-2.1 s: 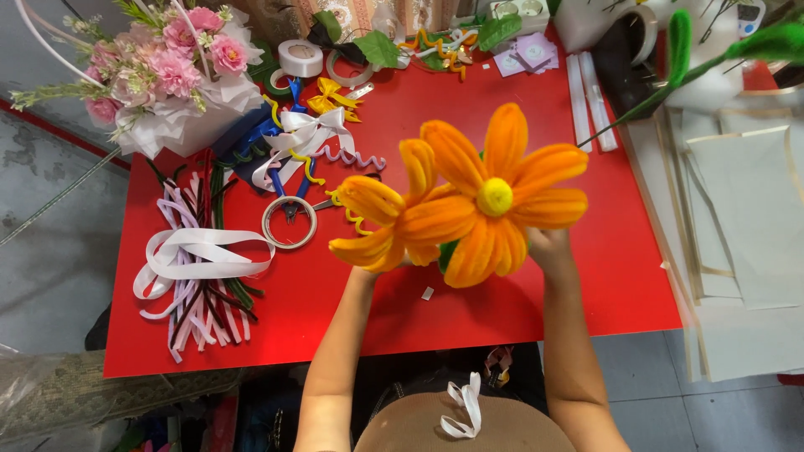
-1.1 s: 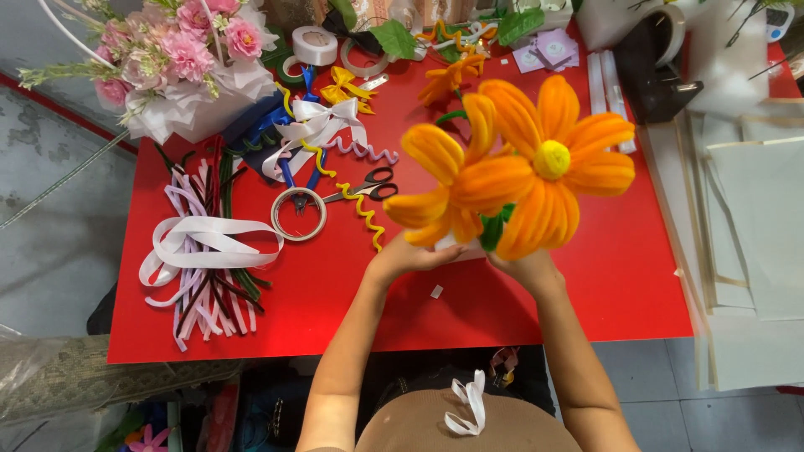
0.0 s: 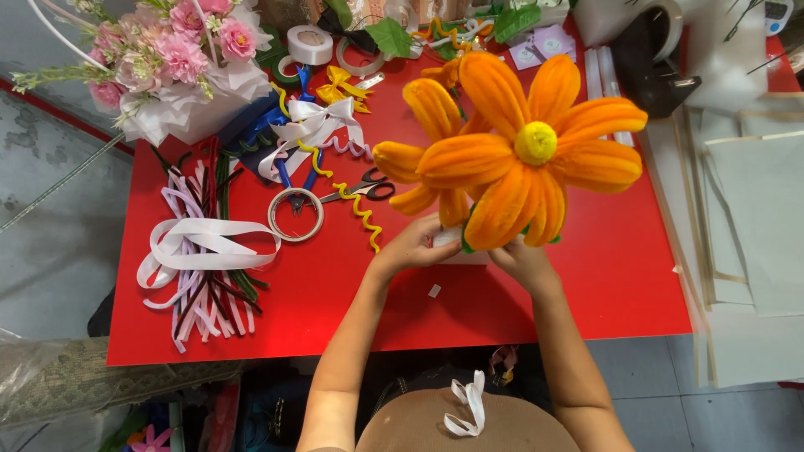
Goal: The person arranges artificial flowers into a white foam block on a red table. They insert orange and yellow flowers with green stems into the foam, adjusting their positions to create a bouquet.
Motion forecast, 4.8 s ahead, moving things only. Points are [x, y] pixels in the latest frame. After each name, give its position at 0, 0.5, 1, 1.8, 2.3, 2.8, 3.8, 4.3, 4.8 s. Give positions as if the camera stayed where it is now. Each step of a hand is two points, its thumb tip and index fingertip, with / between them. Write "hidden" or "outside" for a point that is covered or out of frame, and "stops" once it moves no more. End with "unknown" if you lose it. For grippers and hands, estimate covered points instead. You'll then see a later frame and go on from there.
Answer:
orange flower with pale center: [436, 157] [418, 148] [431, 162] [426, 151] [431, 155] [432, 161] [444, 164] stops
large orange flower with yellow center: [530, 157] [512, 130] [539, 156] [530, 138] [542, 144] [543, 150] [553, 161] [547, 160] [539, 157]
orange flower with narrow petals: [450, 78] [450, 78] [455, 86] [704, 118] [713, 134] [707, 134] [724, 102] [731, 116] [678, 112]
right hand: [482, 233]/[483, 238] [508, 202]/[511, 193] [511, 198]/[513, 186] [506, 210]/[508, 216] [528, 214]/[525, 233] [526, 218]/[523, 235] [507, 217]/[510, 234] [503, 221]/[508, 235] [493, 218]/[501, 227]

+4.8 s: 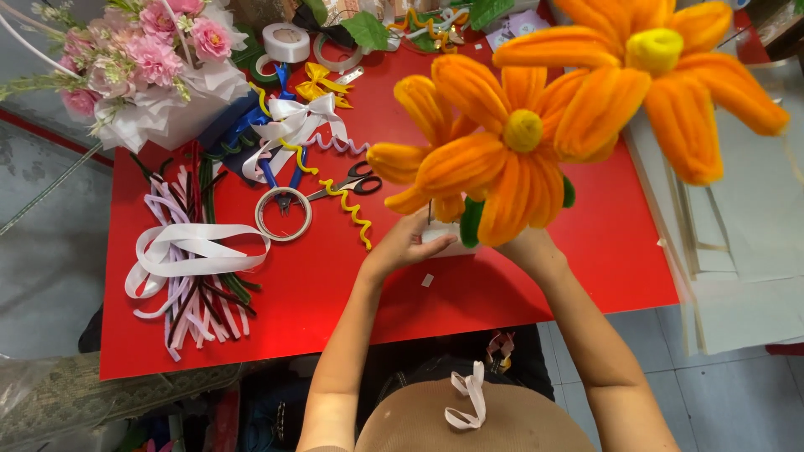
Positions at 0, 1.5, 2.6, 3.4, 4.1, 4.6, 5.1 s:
orange flower with pale center: [421, 153] [414, 166] [368, 163] [386, 164] [367, 156] [396, 199] [404, 186]
large orange flower with yellow center: [518, 144] [503, 146] [433, 119] [456, 121] [435, 116] [485, 170] [487, 151]
orange flower with narrow petals: [634, 82] [626, 120] [637, 221] [588, 154] [539, 188] [578, 185] [576, 168]
left hand: [453, 244]/[452, 219] [442, 228]/[452, 219] [420, 215]/[427, 232] [435, 209]/[439, 215] [435, 208]/[436, 214] [435, 207]/[409, 172] [449, 219]/[374, 146]
right hand: [477, 206]/[485, 215] [483, 225]/[480, 224] [466, 228]/[467, 225] [473, 225]/[481, 220] [464, 235]/[459, 232] [481, 228]/[479, 228] [485, 223]/[485, 226]

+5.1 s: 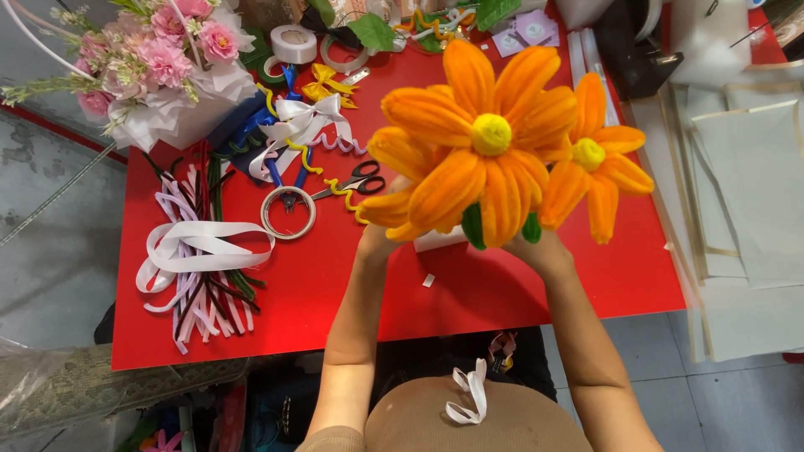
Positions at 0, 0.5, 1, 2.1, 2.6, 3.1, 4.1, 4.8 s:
orange flower with pale center: [404, 182] [383, 102] [410, 86] [417, 136] [407, 140] [401, 134] [386, 145] [374, 156]
large orange flower with yellow center: [487, 148] [469, 108] [491, 126] [497, 109] [484, 114] [480, 110] [469, 131] [457, 135]
orange flower with narrow petals: [582, 166] [558, 189] [552, 203] [568, 148] [561, 151] [555, 148] [545, 177] [539, 174]
left hand: [449, 216]/[374, 143] [495, 172]/[538, 167] [469, 197]/[514, 194] [435, 243]/[431, 211] [432, 243]/[427, 214] [434, 243]/[428, 216] [434, 245]/[427, 219] [432, 251]/[428, 212]
right hand: [490, 221]/[489, 224] [478, 219]/[476, 217] [473, 214]/[471, 212] [472, 213]/[465, 189] [476, 200]/[479, 162] [489, 206]/[490, 175] [488, 207]/[485, 178] [567, 223]/[571, 192]

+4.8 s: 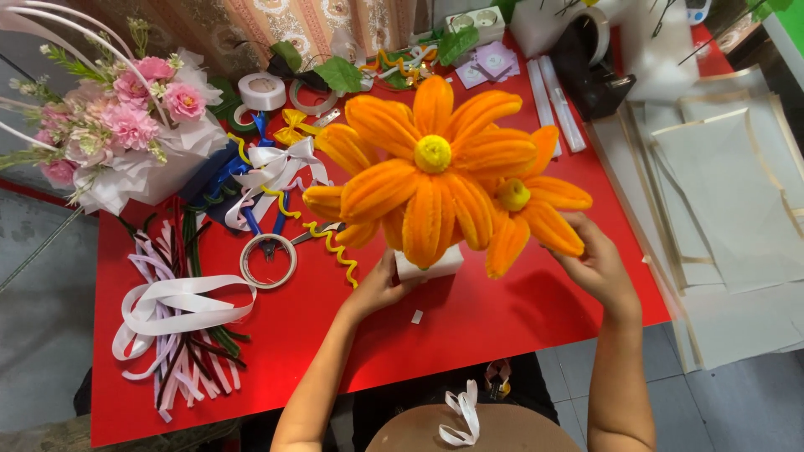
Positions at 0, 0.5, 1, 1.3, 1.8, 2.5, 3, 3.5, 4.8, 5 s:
white foam block: [428, 264] [438, 264] hidden hidden hidden hidden hidden [437, 283] [404, 275] [404, 275]
orange flower with pale center: [352, 195] [335, 201] [333, 235] [337, 242] [340, 241] [339, 239] [343, 235] [437, 130] [387, 156] [387, 156]
large orange flower with yellow center: [432, 167] [420, 180] [422, 217] [426, 229] [433, 229] [432, 228] [434, 225] [472, 126] [408, 146] [408, 146]
orange flower with narrow petals: [515, 201] [507, 210] [510, 241] [515, 254] [520, 253] [521, 252] [523, 250] [517, 139] [433, 144] [433, 144]
left hand: [419, 284]/[411, 245] [416, 277]/[410, 250] [418, 288]/[418, 267] [419, 290]/[419, 265] [421, 293]/[421, 263] [423, 298]/[425, 260] [424, 301]/[428, 257] [423, 292]/[420, 262] [534, 40]/[539, 36] [537, 47]/[538, 47]
right hand: [549, 248]/[549, 217] [610, 187]/[600, 167] outside outside outside outside outside outside outside outside

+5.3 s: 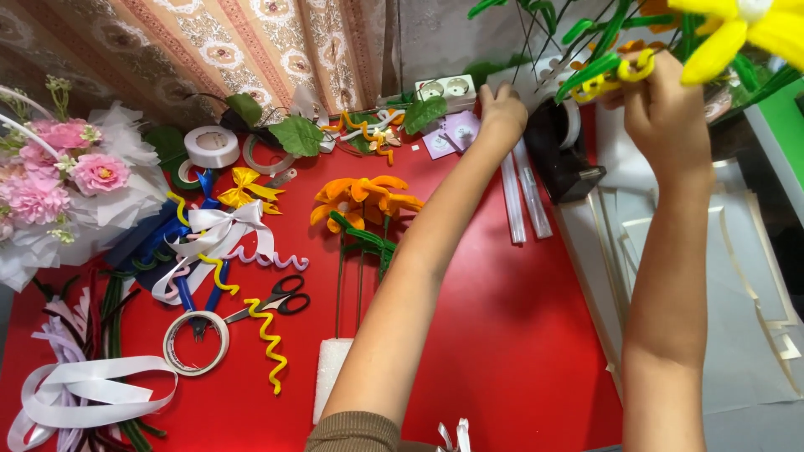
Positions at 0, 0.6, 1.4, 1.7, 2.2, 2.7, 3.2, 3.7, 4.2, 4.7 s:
yellow flower with green stem: [703, 35] [616, 273] [430, 344] [446, 370] [468, 395] [464, 391] [463, 383] [460, 375] [367, 321] [426, 378]
curly yellow pipe cleaner: [612, 78] [491, 347] [377, 405] [383, 414] [386, 419] [392, 424] [394, 446] [401, 426] [383, 393] [364, 420]
left hand: [510, 123]/[517, 122] [384, 319]/[418, 305] [357, 432]/[374, 427] [357, 451]/[377, 435] outside/[381, 443] outside outside outside [319, 435]/[351, 411] [315, 431]/[334, 407]
right hand: [637, 74]/[623, 72] [536, 342]/[502, 339] [386, 389]/[383, 385] [386, 384]/[380, 384] [379, 386]/[377, 382] [396, 396]/[388, 390] [417, 409]/[409, 407] [395, 381]/[398, 378] [426, 381]/[419, 379] [388, 426]/[388, 411]

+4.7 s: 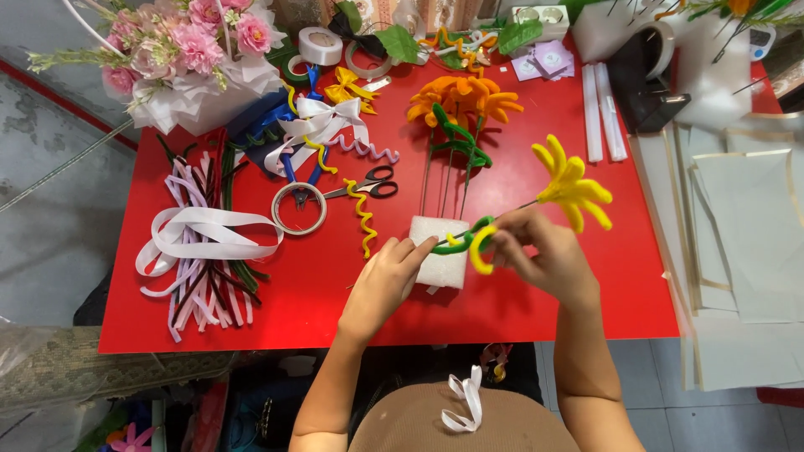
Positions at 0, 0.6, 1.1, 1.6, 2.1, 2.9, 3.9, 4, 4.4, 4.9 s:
yellow flower with green stem: [534, 203] [542, 227] [472, 218] [476, 177] [482, 220] [498, 229] [510, 219] [511, 216] [501, 234] [499, 239]
curly yellow pipe cleaner: [467, 245] [468, 225] [399, 214] [367, 157] [428, 215] [445, 238] [467, 242] [464, 238] [471, 241] [464, 232]
left hand: [415, 261]/[436, 241] [427, 274]/[444, 264] [348, 262]/[351, 253] [320, 254]/[323, 249] [343, 229]/[368, 225] [369, 226]/[371, 229] [368, 239]/[400, 236] [372, 247]/[403, 248] [379, 256]/[398, 245] [375, 237]/[393, 227]
right hand: [496, 240]/[497, 229] [477, 183]/[489, 170] [425, 234]/[419, 223] [443, 187]/[436, 176] [476, 229]/[459, 227] [491, 237]/[485, 236] [525, 229]/[500, 221] [521, 224]/[501, 214] [512, 240]/[487, 236] [508, 243]/[499, 250]

